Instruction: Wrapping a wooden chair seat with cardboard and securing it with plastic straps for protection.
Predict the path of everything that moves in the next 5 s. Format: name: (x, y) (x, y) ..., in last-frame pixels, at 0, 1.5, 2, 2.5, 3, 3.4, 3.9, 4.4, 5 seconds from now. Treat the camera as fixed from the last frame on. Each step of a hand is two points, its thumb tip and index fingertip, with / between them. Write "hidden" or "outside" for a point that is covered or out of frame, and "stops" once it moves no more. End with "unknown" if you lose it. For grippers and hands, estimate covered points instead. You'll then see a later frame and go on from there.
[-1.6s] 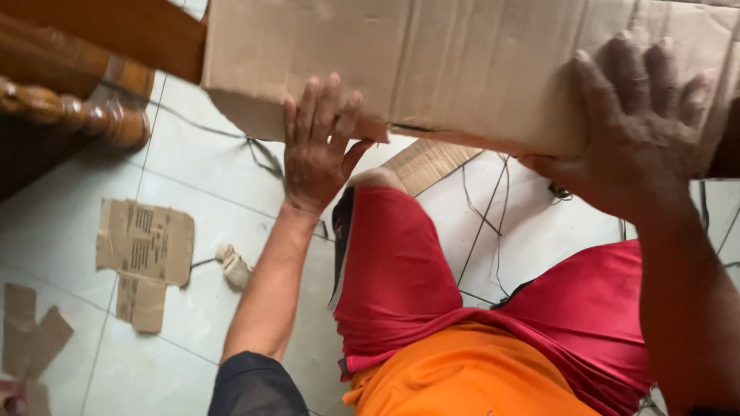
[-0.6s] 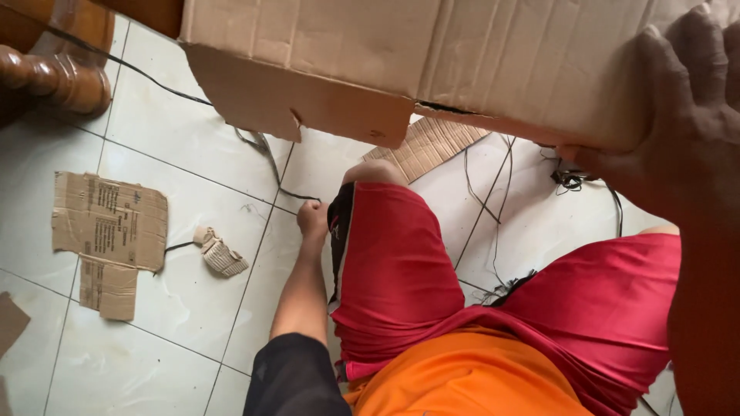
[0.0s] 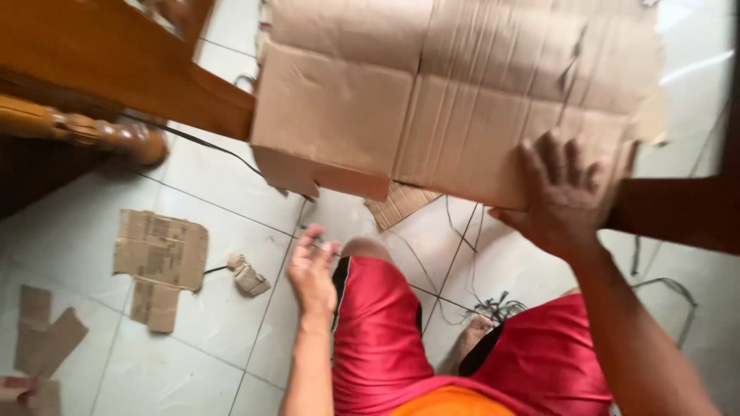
long black plastic strap: (237, 157) outside outside outside outside hidden hidden hidden hidden
left hand: (332, 244)/(317, 227) outside (76, 351)/(100, 356) (115, 356)/(140, 357) (285, 320)/(296, 336) (215, 173)/(253, 175) (141, 53)/(143, 52) unknown
right hand: (493, 215)/(527, 142) outside (128, 361)/(211, 257) (544, 336)/(506, 359) (523, 371)/(490, 381) outside/(149, 309) unknown

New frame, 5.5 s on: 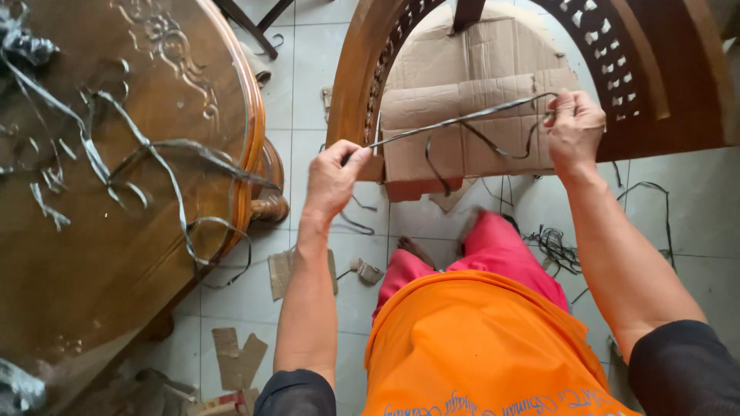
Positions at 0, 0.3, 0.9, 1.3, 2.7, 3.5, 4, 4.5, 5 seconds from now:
long black plastic strap: (399, 136) (407, 72) (336, 129) (320, 140) (428, 66) (430, 75) (444, 70) (458, 35) (470, 70)
left hand: (368, 151)/(367, 156) (364, 99)/(367, 104) (414, 78)/(413, 84) (412, 75)/(415, 79) (375, 94)/(377, 104) (428, 73)/(429, 82) (425, 80)/(425, 89) (427, 75)/(426, 87) (424, 81)/(423, 92)
right hand: (563, 92)/(548, 109) (547, 61)/(540, 63) (454, 56)/(448, 70) (413, 71)/(408, 59) (506, 33)/(503, 36) (438, 69)/(432, 69) (442, 74)/(445, 51) (475, 64)/(472, 15) (512, 66)/(512, 34)

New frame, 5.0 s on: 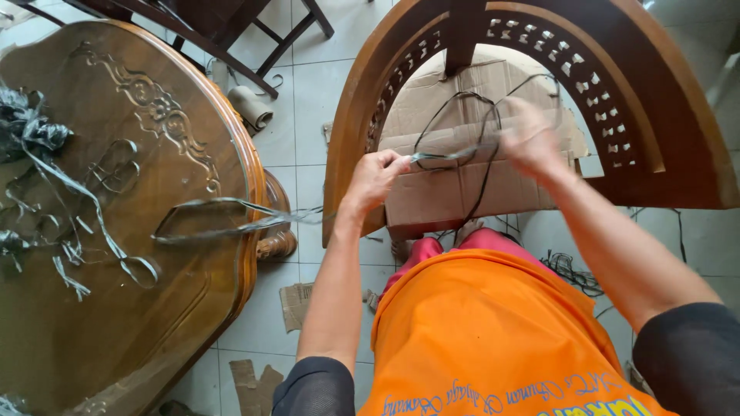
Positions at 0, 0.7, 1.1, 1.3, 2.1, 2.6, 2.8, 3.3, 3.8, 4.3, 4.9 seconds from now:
long black plastic strap: (457, 144) (471, 132) (470, 133) (476, 136) (463, 148) (473, 149) (481, 146) (492, 135) (497, 137) (489, 149) (502, 145)
left hand: (411, 162)/(411, 169) (425, 154)/(423, 163) (399, 156)/(398, 164) (381, 138)/(382, 154) (331, 121)/(340, 128) (296, 130)/(309, 132) (302, 133)/(313, 135) (393, 145)/(385, 143) (536, 235)/(540, 230) (525, 261)/(526, 256) (544, 233)/(542, 236)
right hand: (499, 136)/(497, 105) (459, 149)/(461, 109) (534, 116)/(523, 124) (554, 131)/(556, 121) (470, 171)/(472, 186) (536, 186)/(539, 198) (571, 177)/(579, 197) (576, 190)/(571, 202) (552, 229)/(547, 237) (565, 262)/(564, 255) (603, 262)/(600, 259)

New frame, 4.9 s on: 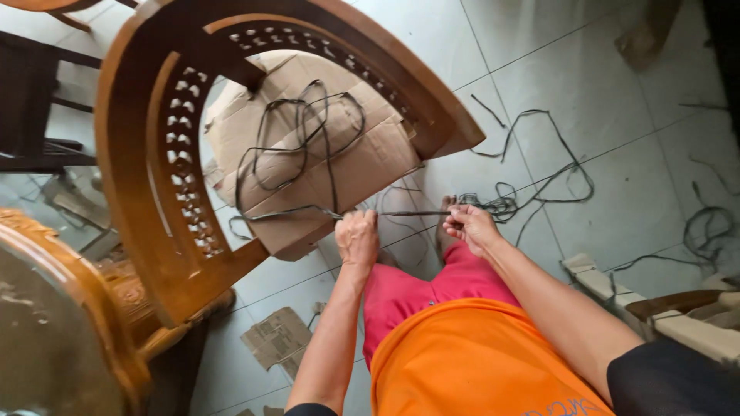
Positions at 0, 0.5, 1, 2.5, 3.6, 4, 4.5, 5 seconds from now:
long black plastic strap: (303, 150) (304, 149) (304, 146) (320, 149) (314, 149) (315, 153) (320, 156) (314, 152)
left hand: (372, 218)/(372, 221) (389, 176)/(381, 175) (380, 120)/(372, 119) (430, 176)/(424, 163) (405, 141)/(404, 139) (396, 176)/(392, 177) (419, 188)/(421, 184) (421, 175)/(428, 173)
right hand: (452, 211)/(451, 209) (464, 189)/(464, 187) (451, 151)/(453, 140) (443, 154)/(442, 148) (440, 117)/(437, 119) (470, 143)/(470, 145) (446, 199)/(440, 200) (438, 228)/(431, 226)

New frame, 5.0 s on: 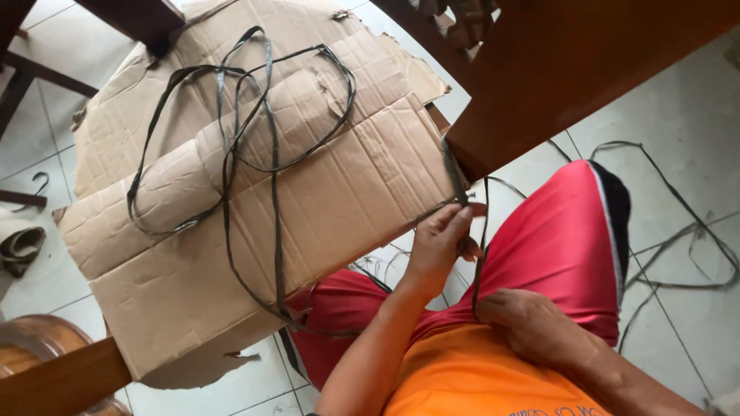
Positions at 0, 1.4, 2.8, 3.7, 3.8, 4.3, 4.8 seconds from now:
long black plastic strap: (249, 156) (261, 149) (269, 158) (269, 162) stops
left hand: (469, 211)/(483, 209) (466, 220)/(477, 206) (473, 229)/(482, 244) (480, 235)/(489, 228) (480, 240)/(493, 231) (468, 231)/(484, 238) (481, 229)/(486, 252)
right hand: (502, 331)/(487, 326) (479, 238)/(473, 237) (488, 240)/(480, 243) (492, 250)/(490, 248) (491, 245)/(490, 245) (496, 216)/(478, 213) (480, 220)/(470, 235)

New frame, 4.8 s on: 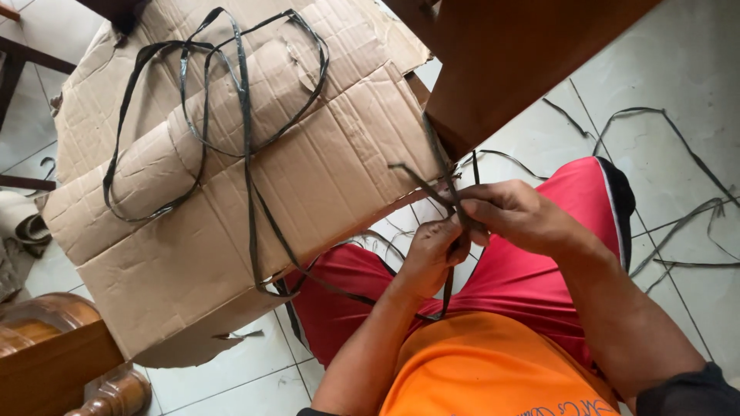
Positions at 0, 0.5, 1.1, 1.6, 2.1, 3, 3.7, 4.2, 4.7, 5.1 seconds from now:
left hand: (466, 214)/(470, 238) (462, 219)/(464, 241) (468, 211)/(468, 197) (484, 192)/(476, 186) (469, 198)/(462, 196) (467, 193)/(466, 190) (467, 191)/(470, 188) (457, 194)/(462, 192) (457, 183)/(465, 186) (457, 191)/(459, 193)
right hand: (464, 204)/(453, 221) (456, 208)/(450, 214) (546, 166)/(534, 177) (606, 193)/(579, 217) (499, 198)/(491, 208) (522, 217)/(517, 168) (535, 181)/(511, 188) (468, 214)/(459, 186) (460, 187)/(456, 192) (467, 183)/(466, 170)

